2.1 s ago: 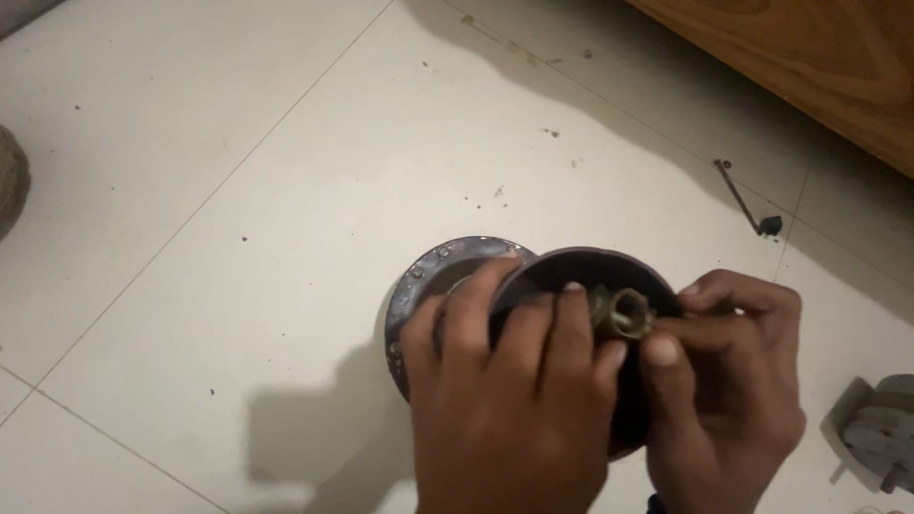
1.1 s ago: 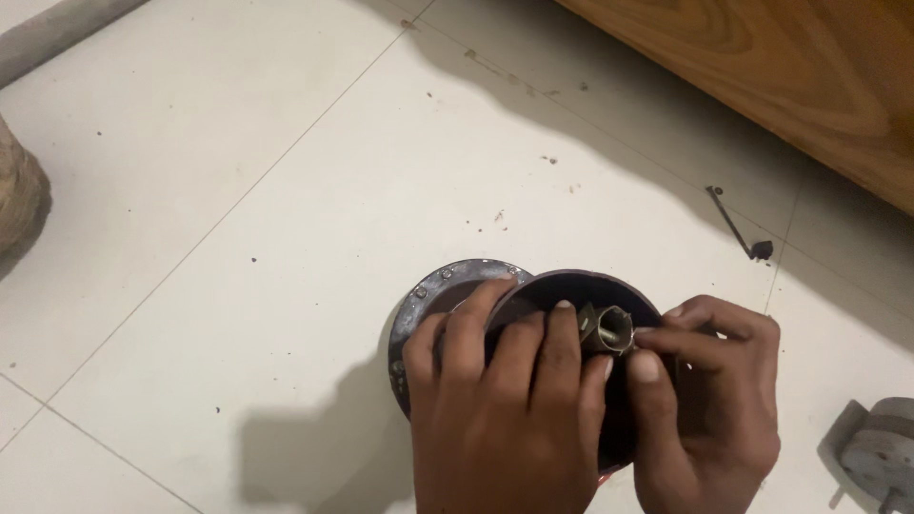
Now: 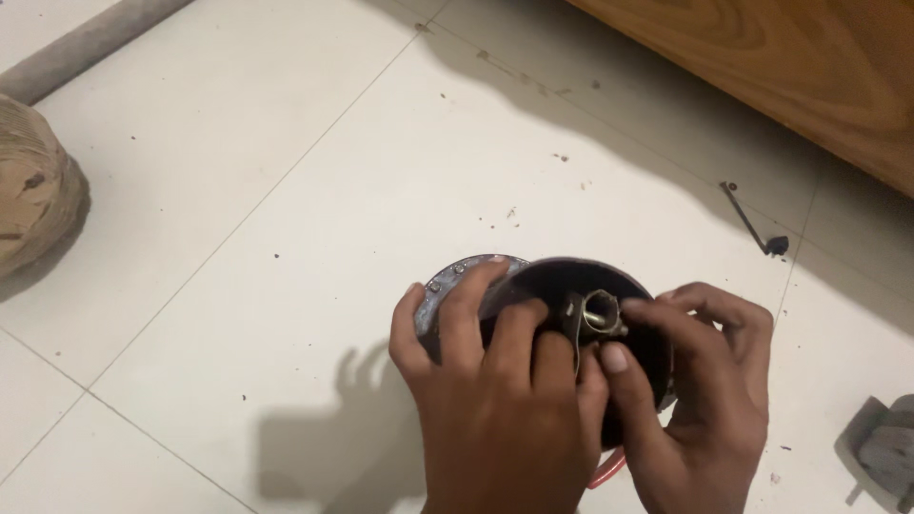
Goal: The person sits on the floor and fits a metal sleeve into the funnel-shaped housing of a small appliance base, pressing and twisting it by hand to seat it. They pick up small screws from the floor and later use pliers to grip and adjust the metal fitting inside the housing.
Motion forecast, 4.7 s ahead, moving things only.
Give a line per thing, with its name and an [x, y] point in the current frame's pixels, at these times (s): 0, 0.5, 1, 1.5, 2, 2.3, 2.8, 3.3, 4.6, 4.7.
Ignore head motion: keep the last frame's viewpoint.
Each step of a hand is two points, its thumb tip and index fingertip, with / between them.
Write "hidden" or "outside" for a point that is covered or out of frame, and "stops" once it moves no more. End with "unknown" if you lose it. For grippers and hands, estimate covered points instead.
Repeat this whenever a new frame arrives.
dark funnel-shaped housing: [578, 353] [574, 345] [594, 362] [581, 366] [574, 356] [575, 355] [575, 355] [576, 358] [575, 375] [580, 381]
metal clamp plate: [573, 326] [585, 324] [613, 305] [606, 301] [599, 309] [607, 320] [596, 321] [599, 333] [600, 350] [610, 362]
metal clamp plate: [618, 321] [622, 313] [627, 343] [609, 373] [617, 346] [621, 344] [618, 335] [595, 372] [645, 343] [628, 312]
left hand: [590, 353]/[556, 348] [563, 366]/[561, 344] [597, 354]/[588, 342] [564, 342]/[577, 292] [558, 339]/[581, 283] [558, 350]/[598, 295] [548, 337]/[578, 297] [562, 348]/[603, 306] [562, 370]/[601, 317] [570, 374]/[608, 313]
right hand: [612, 349]/[633, 311] [589, 356]/[612, 312] [613, 364]/[614, 349] [626, 375]/[605, 361] [609, 362]/[605, 355] [596, 366]/[610, 353] [595, 358]/[616, 323] [612, 364]/[602, 355] [622, 367]/[638, 347] [634, 363]/[642, 350]

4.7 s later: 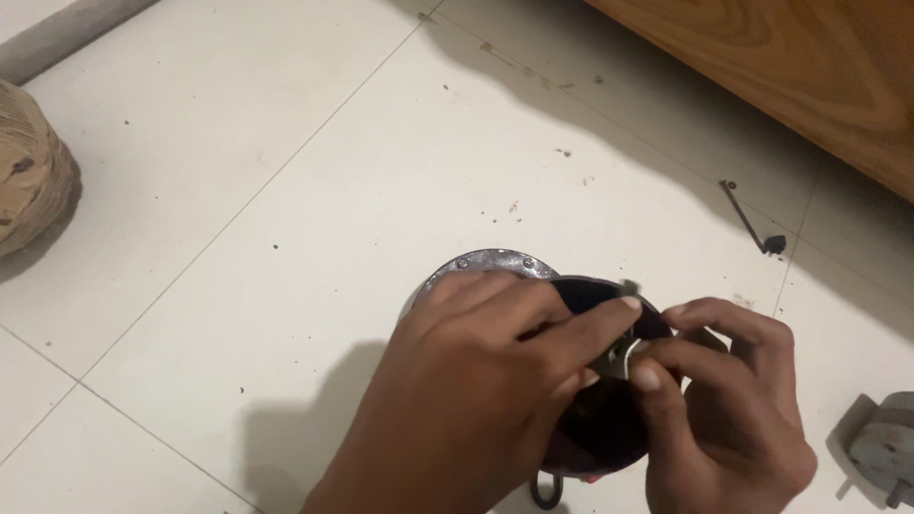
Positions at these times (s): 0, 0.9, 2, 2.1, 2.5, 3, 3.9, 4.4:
dark funnel-shaped housing: [583, 377] [579, 376] [577, 366] [575, 366] [571, 370] [569, 364] [586, 365] [586, 369]
metal clamp plate: [630, 308] [629, 318] [636, 342] [633, 340] [629, 338] [630, 338] [655, 345] [654, 368]
left hand: [574, 370]/[613, 310] [583, 381]/[602, 305] [597, 384]/[622, 333] [606, 394]/[618, 323] [600, 413]/[608, 314] [602, 423]/[599, 327] [599, 410]/[624, 294] [583, 382]/[602, 309]
right hand: [636, 359]/[643, 347] [625, 386]/[664, 329] [605, 370]/[631, 346] [608, 369]/[633, 344] [611, 366]/[626, 343] [615, 369]/[638, 338] [626, 367]/[653, 337] [632, 374]/[645, 346]

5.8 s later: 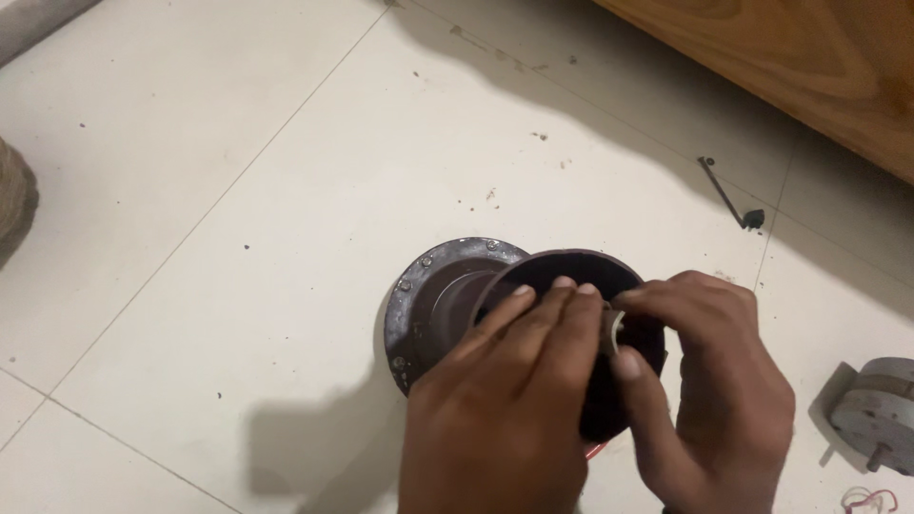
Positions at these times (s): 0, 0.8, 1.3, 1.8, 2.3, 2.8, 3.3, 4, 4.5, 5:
metal clamp plate: hidden hidden hidden hidden hidden hidden hidden [609, 345] [614, 370] [604, 368]
left hand: [587, 350]/[581, 296] [576, 342]/[577, 298] [585, 339]/[582, 301] [584, 346]/[589, 293] [581, 343]/[589, 299] [581, 336]/[586, 298] [588, 333]/[586, 294] [596, 329]/[579, 296] [594, 342]/[590, 306] [591, 344]/[579, 308]
right hand: [620, 344]/[633, 305] [611, 329]/[624, 308] [617, 347]/[624, 313] [626, 327]/[626, 308] [617, 341]/[633, 308] [621, 340]/[632, 305] [624, 345]/[633, 304] [608, 339]/[630, 309] [622, 326]/[625, 318] [611, 346]/[617, 314]

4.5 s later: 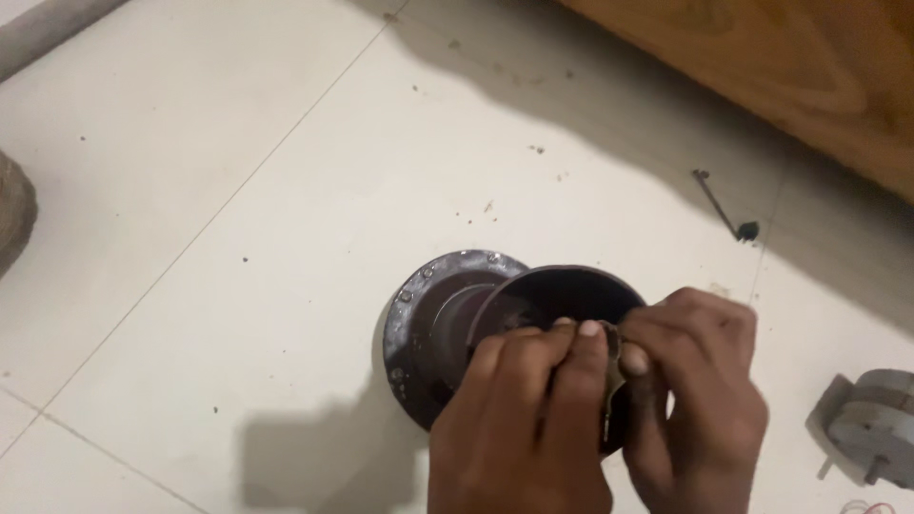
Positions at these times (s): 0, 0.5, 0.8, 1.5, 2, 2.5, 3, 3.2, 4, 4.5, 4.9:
metal clamp plate: [613, 383] [602, 381] [604, 383] [593, 381] [608, 399] [591, 385] [605, 373] [597, 362] [601, 384] [602, 387] [621, 395]
left hand: [593, 356]/[588, 320] [590, 357]/[578, 321] [587, 362]/[581, 326] [580, 355]/[572, 326] [596, 373]/[589, 343] [580, 362]/[574, 331] [589, 356]/[589, 313] [576, 360]/[576, 318] [582, 369]/[574, 312] [566, 382]/[566, 326] [573, 398]/[573, 356]
right hand: [621, 339]/[623, 331] [609, 358]/[615, 326] [613, 350]/[607, 332] [601, 355]/[598, 326] [616, 366]/[604, 347] [602, 353]/[588, 334] [608, 366]/[612, 321] [593, 389]/[622, 314] [592, 392]/[595, 326] [561, 406]/[600, 314] [587, 403]/[619, 314]

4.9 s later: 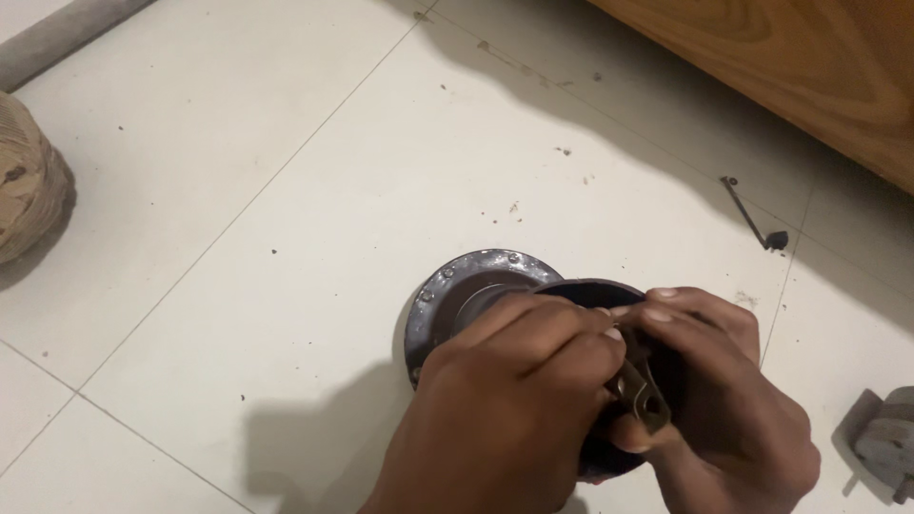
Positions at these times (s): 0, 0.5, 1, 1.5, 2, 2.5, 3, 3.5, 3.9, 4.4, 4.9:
dark funnel-shaped housing: [586, 378] [589, 390] [580, 395] [580, 377] [582, 363] [584, 339] [577, 320] [583, 322] [581, 322] [576, 318] [574, 305]
metal clamp plate: [628, 383] [632, 385] [634, 380] [636, 348] [625, 330] [615, 293] [595, 267] [605, 273] [603, 274] [597, 264] [583, 257]
metal clamp plate: [648, 400] [668, 389] [672, 382] [674, 354] [657, 328] [644, 290] [622, 263] [633, 267] [629, 270] [620, 263] [613, 253]
red-handled pliers: [623, 470] [623, 470] [623, 470] [623, 470] [623, 470] [640, 402] [690, 373] [793, 433] [823, 470] outside outside
left hand: [600, 401]/[603, 359] [610, 394]/[623, 358] [619, 401]/[623, 356] [614, 378]/[624, 319] [617, 384]/[613, 292] [622, 330]/[605, 278] [606, 303]/[583, 258] [612, 305]/[589, 270] [612, 305]/[587, 287] [618, 302]/[583, 240] [721, 405]/[674, 431]
right hand: [615, 406]/[648, 319] [636, 395]/[640, 347] [660, 397]/[646, 362] [707, 354]/[655, 335] [807, 332]/[774, 347] [610, 393]/[659, 397] [684, 374]/[653, 364] [766, 423]/[694, 391] [795, 431]/[746, 467] [789, 442]/[727, 392] [758, 437]/[700, 397]

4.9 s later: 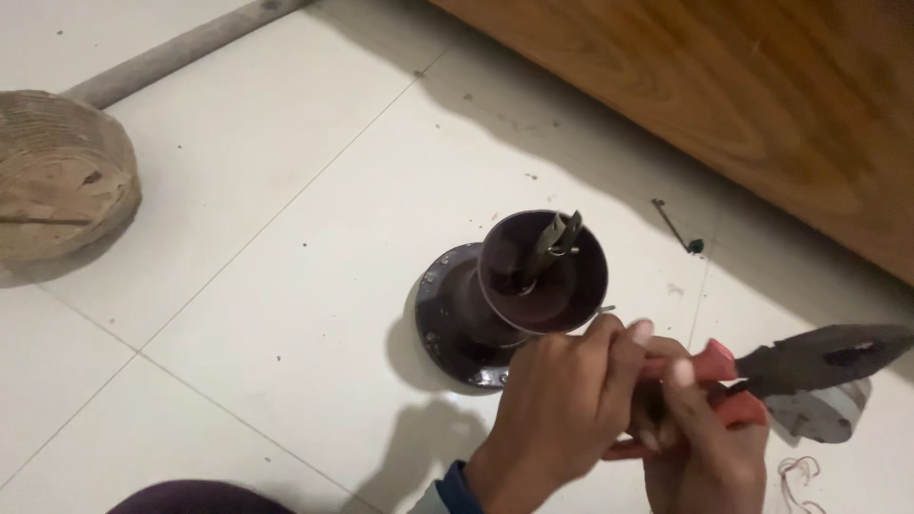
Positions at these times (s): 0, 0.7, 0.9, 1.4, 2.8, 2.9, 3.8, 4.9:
dark funnel-shaped housing: [543, 273] [543, 273] [543, 274] [546, 288] [548, 301] [545, 301] [556, 317] [528, 300]
metal clamp plate: [548, 237] [548, 237] [557, 236] [565, 257] [560, 281] [558, 280] [584, 305] [532, 289]
metal clamp plate: [570, 233] [570, 233] [573, 232] [584, 254] [581, 279] [579, 278] [598, 288] [548, 281]
red-handled pliers: [735, 380] [650, 379] [635, 331] [618, 339] [600, 360] [596, 364] [651, 339] [586, 367]
left hand: [646, 334]/[620, 368] [546, 279]/[518, 242] [562, 284]/[539, 221] [568, 290]/[568, 223] [568, 299]/[552, 278] [567, 299]/[549, 278] [578, 319]/[569, 299] [534, 298]/[546, 265]
right hand: [684, 380]/[643, 360] [630, 393]/[622, 383] [624, 361]/[613, 360] [640, 355]/[622, 378] [592, 403]/[605, 412] [585, 405]/[593, 406] [633, 370]/[672, 399] [569, 402]/[599, 425]

